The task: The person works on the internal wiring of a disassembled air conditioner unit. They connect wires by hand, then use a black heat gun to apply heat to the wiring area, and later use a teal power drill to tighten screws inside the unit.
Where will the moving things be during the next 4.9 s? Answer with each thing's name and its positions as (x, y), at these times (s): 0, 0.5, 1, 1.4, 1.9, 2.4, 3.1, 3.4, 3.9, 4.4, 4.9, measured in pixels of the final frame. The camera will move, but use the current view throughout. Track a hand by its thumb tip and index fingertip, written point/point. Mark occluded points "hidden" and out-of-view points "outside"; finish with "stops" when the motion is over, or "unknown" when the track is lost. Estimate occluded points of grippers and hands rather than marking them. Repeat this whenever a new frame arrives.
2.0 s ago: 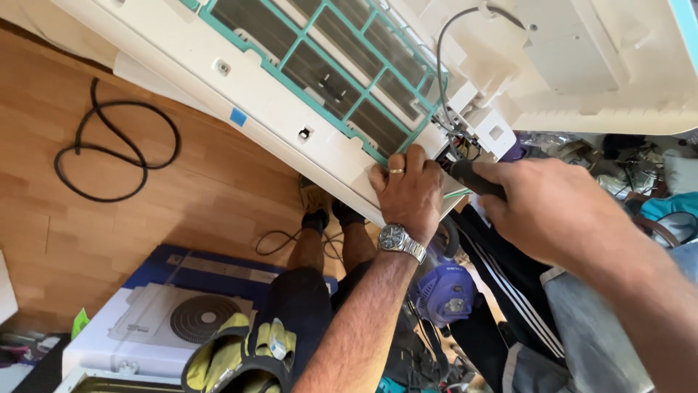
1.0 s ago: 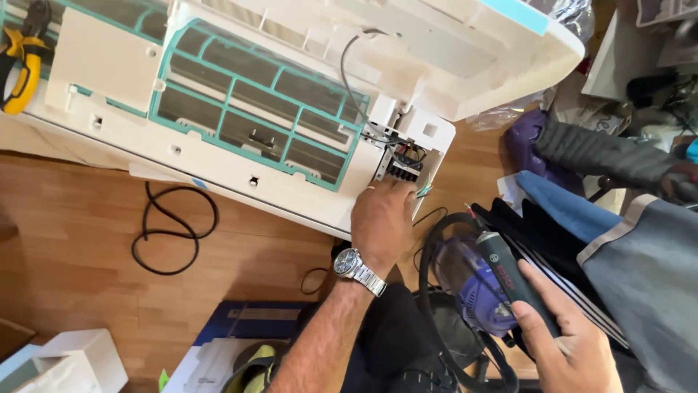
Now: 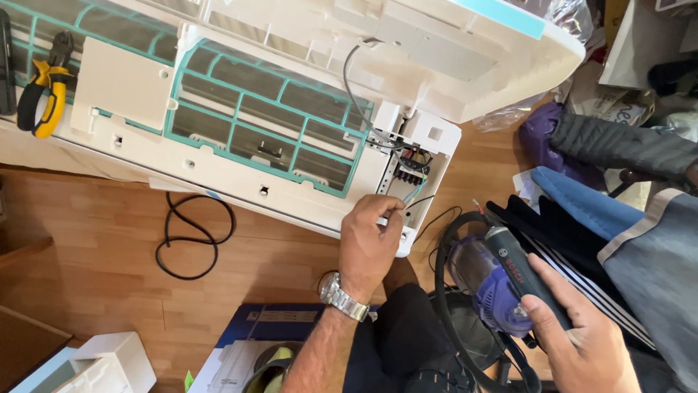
dark Bosch cordless screwdriver: (522, 273) (517, 268) (513, 270) (509, 269) (475, 226) (449, 212) (432, 203) (429, 197) (421, 194) (400, 190) (407, 185)
left hand: (395, 214)/(404, 210) (396, 191)/(398, 184) (406, 200)/(411, 195) (409, 208)/(417, 211) (399, 199)/(404, 187) (392, 195)/(395, 180) (396, 198)/(395, 198) (401, 202)/(396, 200) (402, 201)/(396, 199) (402, 204)/(400, 203) (406, 206)/(403, 207)
right hand: (530, 299)/(535, 258) (524, 292)/(529, 252) (520, 294)/(527, 254) (517, 292)/(524, 253) (482, 246)/(484, 208) (454, 225)/(450, 199) (439, 218)/(432, 189) (433, 209)/(433, 183) (424, 208)/(425, 184) (400, 205)/(409, 187) (402, 195)/(403, 176)

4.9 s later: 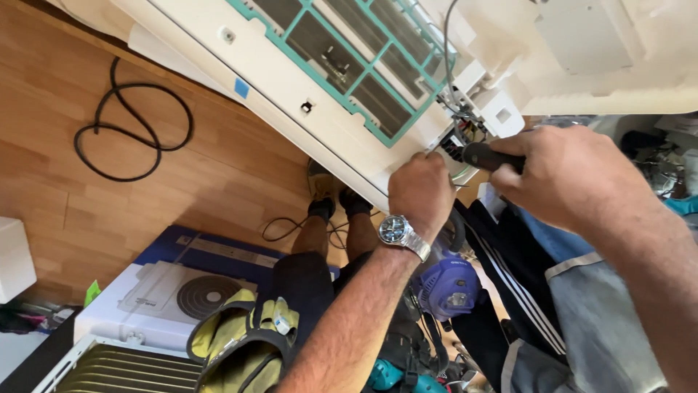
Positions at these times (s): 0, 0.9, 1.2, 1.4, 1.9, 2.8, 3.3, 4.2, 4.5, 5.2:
dark Bosch cordless screwdriver: (495, 159) (501, 157) (500, 156) (500, 158) (502, 158) (504, 162) (501, 163) (478, 159) stops
left hand: (444, 180)/(440, 180) (440, 172)/(429, 168) (442, 169)/(427, 163) (443, 169)/(430, 165) (442, 166)/(435, 164) (447, 163)/(439, 169) (449, 161)/(441, 165) (450, 163)/(444, 168) (454, 162)/(443, 166) (456, 165)/(444, 165)
right hand: (495, 168)/(486, 148) (502, 164)/(492, 150) (508, 160)/(489, 154) (503, 159)/(493, 151) (509, 161)/(492, 154) (510, 173)/(496, 145) (502, 174)/(493, 151) (494, 176)/(488, 179) (495, 176)/(490, 169) (492, 178)/(489, 173)

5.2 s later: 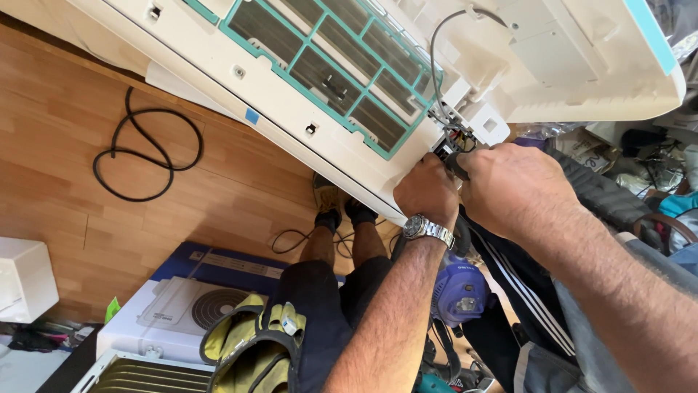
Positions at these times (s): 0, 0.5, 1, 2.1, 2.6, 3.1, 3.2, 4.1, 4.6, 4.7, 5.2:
dark Bosch cordless screwdriver: (462, 166) (466, 169) (540, 204) (566, 268) (558, 261) (511, 208) (507, 202) (495, 184) (496, 183) (496, 183) (471, 173)
left hand: (447, 173)/(435, 173) (444, 171)/(436, 173) (437, 170)/(435, 181) (452, 182)/(454, 177) (440, 177)/(441, 172) (440, 189)/(441, 176) (443, 195)/(439, 174) (440, 195)/(434, 183) (443, 198)/(434, 181) (444, 199)/(434, 180) (438, 193)/(433, 180)
right hand: (474, 185)/(473, 181) (467, 181)/(475, 177) (546, 226)/(547, 184) (576, 294)/(575, 257) (568, 286)/(568, 246) (517, 223)/(509, 195) (515, 215)/(506, 189) (491, 198)/(492, 169) (496, 198)/(493, 168) (496, 197)/(493, 168) (471, 192)/(478, 179)

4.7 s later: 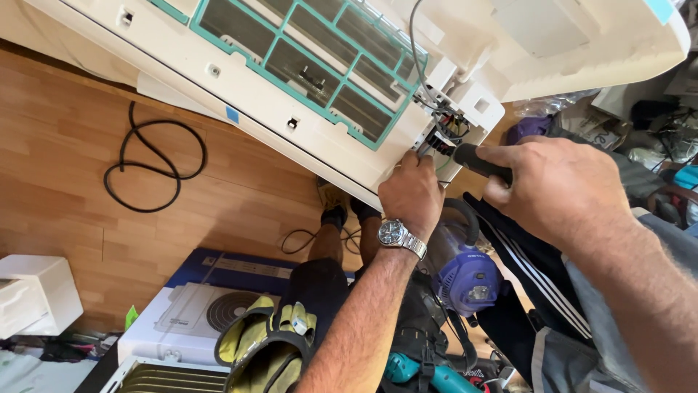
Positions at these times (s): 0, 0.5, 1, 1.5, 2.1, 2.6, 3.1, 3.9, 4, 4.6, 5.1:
dark Bosch cordless screwdriver: (485, 165) (458, 156) (462, 158) (465, 157) (463, 155) (465, 154) (466, 153) (469, 160) (463, 163) (455, 158) (456, 156)
left hand: (440, 187)/(428, 168) (433, 181)/(427, 169) (428, 176)/(424, 165) (427, 169)/(422, 162) (427, 170)/(422, 156) (427, 169)/(423, 162) (427, 167)/(424, 159) (429, 159)/(425, 140) stops
right hand: (485, 180)/(482, 150) (458, 176)/(466, 163) (460, 175)/(469, 156) (466, 163)/(464, 149) (461, 160)/(460, 145) (465, 159)/(463, 149) (467, 159)/(462, 148) (468, 170)/(463, 140) (472, 175)/(462, 148) (474, 174)/(466, 165) (474, 173)/(466, 162)

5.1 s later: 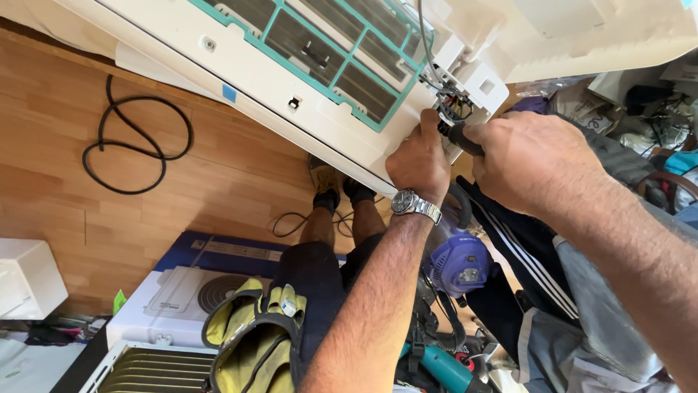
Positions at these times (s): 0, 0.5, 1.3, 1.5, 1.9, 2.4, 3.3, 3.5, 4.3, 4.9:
dark Bosch cordless screwdriver: (468, 139) (468, 137) (469, 139) (490, 145) (550, 221) (553, 237) (498, 166) (496, 162) (489, 144) (492, 147)
bunch of coloured wire ends: hidden hidden hidden hidden (448, 159) (444, 146) (439, 141) (441, 145) (439, 137) (436, 139)
left hand: (432, 139)/(432, 119) (432, 141)/(433, 120) (434, 140)/(432, 118) (434, 140)/(432, 116) (435, 147)/(434, 122) (450, 160)/(445, 160) (439, 160)/(435, 154) (439, 162)/(435, 153) (437, 156)/(438, 150) (437, 161)/(433, 149)
right hand: (488, 157)/(478, 145) (488, 154)/(480, 145) (479, 158)/(468, 132) (497, 166)/(489, 126) (553, 246)/(555, 199) (561, 264)/(560, 223) (505, 182)/(498, 159) (502, 180)/(496, 160) (489, 159)/(493, 143) (499, 149)/(489, 137)

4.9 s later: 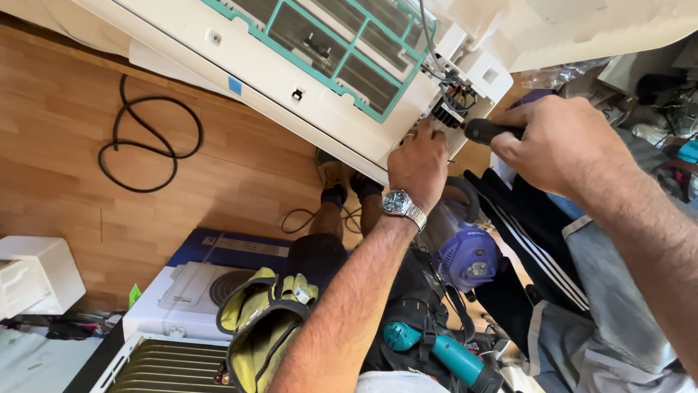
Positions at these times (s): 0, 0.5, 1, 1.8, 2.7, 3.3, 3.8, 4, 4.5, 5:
dark Bosch cordless screwdriver: (495, 133) (495, 131) (495, 132) (497, 131) (490, 135) (494, 131) (495, 127) (495, 126) (494, 132) (481, 137)
left hand: (442, 152)/(438, 140) (441, 152)/(440, 143) (443, 153)/(441, 139) (444, 150)/(438, 137) (442, 149)/(437, 142) (447, 150)/(439, 142) (446, 150)/(440, 143) (444, 147)/(439, 146) (456, 138)/(440, 139) (458, 133)/(440, 143)
right hand: (502, 135)/(492, 124) (497, 132)/(494, 124) (503, 131)/(493, 128) (504, 130)/(490, 124) (484, 148)/(493, 138) (493, 136)/(496, 128) (501, 125)/(495, 135) (500, 122)/(492, 123) (496, 139)/(493, 120) (506, 152)/(491, 148)

